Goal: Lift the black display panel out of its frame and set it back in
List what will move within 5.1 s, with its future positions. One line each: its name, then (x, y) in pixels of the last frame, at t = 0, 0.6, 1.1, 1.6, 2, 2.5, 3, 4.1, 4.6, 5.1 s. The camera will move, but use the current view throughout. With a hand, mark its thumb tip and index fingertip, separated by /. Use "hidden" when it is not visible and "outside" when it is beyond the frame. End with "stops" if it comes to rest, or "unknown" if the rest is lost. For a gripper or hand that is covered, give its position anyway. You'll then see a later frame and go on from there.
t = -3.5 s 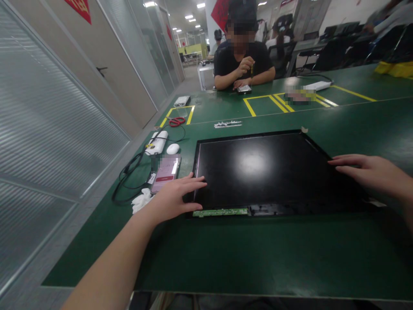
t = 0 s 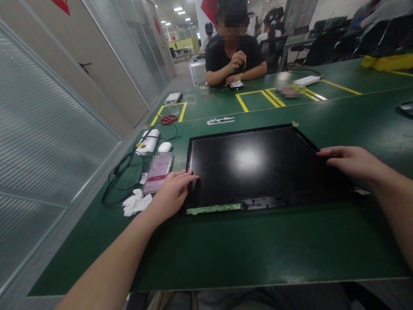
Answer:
left hand: (185, 186)/(198, 179) (184, 186)/(198, 179) (185, 186)/(198, 178) (184, 186)/(195, 178) (183, 186)/(197, 181) (185, 185)/(194, 176) (186, 185)/(191, 176) (184, 184)/(193, 179) (186, 184)/(190, 169) (187, 183)/(191, 168)

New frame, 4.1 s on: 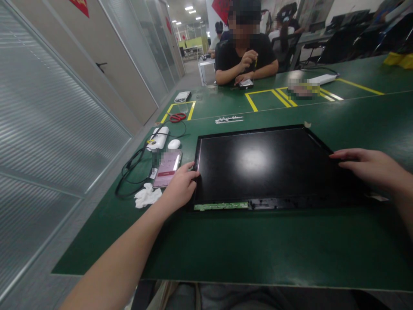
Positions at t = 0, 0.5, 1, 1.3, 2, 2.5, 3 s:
left hand: (192, 180)/(201, 176) (194, 180)/(198, 167) (194, 180)/(198, 166) (194, 179)/(199, 162) (195, 175)/(193, 159) (201, 172)/(200, 163) (202, 173)/(204, 174)

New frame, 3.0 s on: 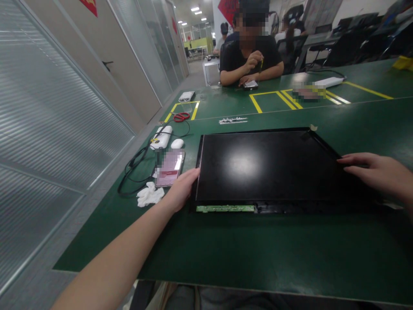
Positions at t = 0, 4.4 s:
black display panel: (272, 165) (402, 140)
left hand: (206, 174)/(207, 175) (213, 192)/(219, 177)
right hand: (349, 169)/(340, 164) outside

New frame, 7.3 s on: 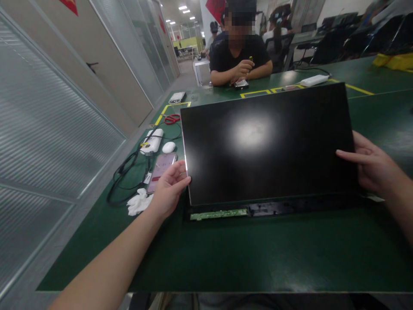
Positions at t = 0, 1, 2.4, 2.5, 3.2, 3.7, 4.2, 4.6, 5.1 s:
black display panel: (266, 146) (268, 155) (266, 158) (265, 159) (263, 161) stops
left hand: (193, 179)/(187, 164) (194, 181)/(189, 167) (199, 187)/(194, 167) (199, 188)/(195, 167) (199, 189)/(196, 169) (200, 189)/(197, 172) stops
right hand: (340, 157)/(336, 133) (332, 161)/(332, 141) (328, 161)/(326, 142) (327, 161)/(324, 143) (324, 161)/(320, 148) stops

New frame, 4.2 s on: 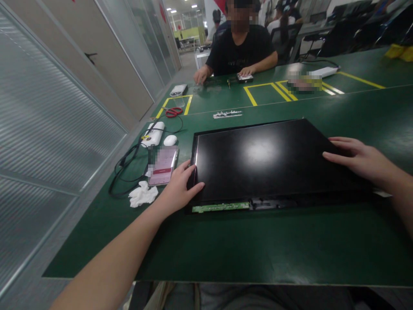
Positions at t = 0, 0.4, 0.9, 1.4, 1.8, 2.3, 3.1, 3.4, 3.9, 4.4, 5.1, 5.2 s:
left hand: (202, 184)/(198, 167) (202, 184)/(199, 167) (202, 184)/(199, 167) (202, 184)/(198, 167) (202, 183)/(198, 167) (202, 183)/(197, 167) (198, 179)/(193, 163) (194, 179)/(195, 166) stops
right hand: (328, 157)/(326, 144) (326, 155)/(325, 143) (328, 156)/(324, 145) (326, 160)/(323, 146) (325, 160)/(324, 148) (325, 161)/(323, 148) (339, 158)/(330, 146) (339, 160)/(327, 148) (340, 160)/(327, 149) (343, 162)/(327, 151) stops

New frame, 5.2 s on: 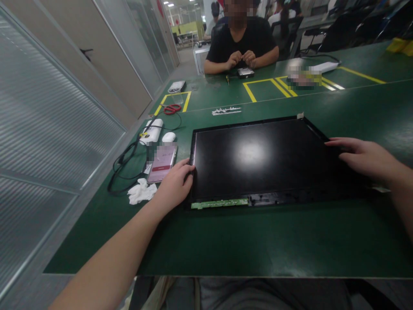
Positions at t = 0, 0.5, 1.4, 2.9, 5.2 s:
left hand: (191, 175)/(196, 169) (191, 175)/(192, 156) (192, 168)/(185, 153) (198, 170)/(192, 168) (201, 182)/(206, 169)

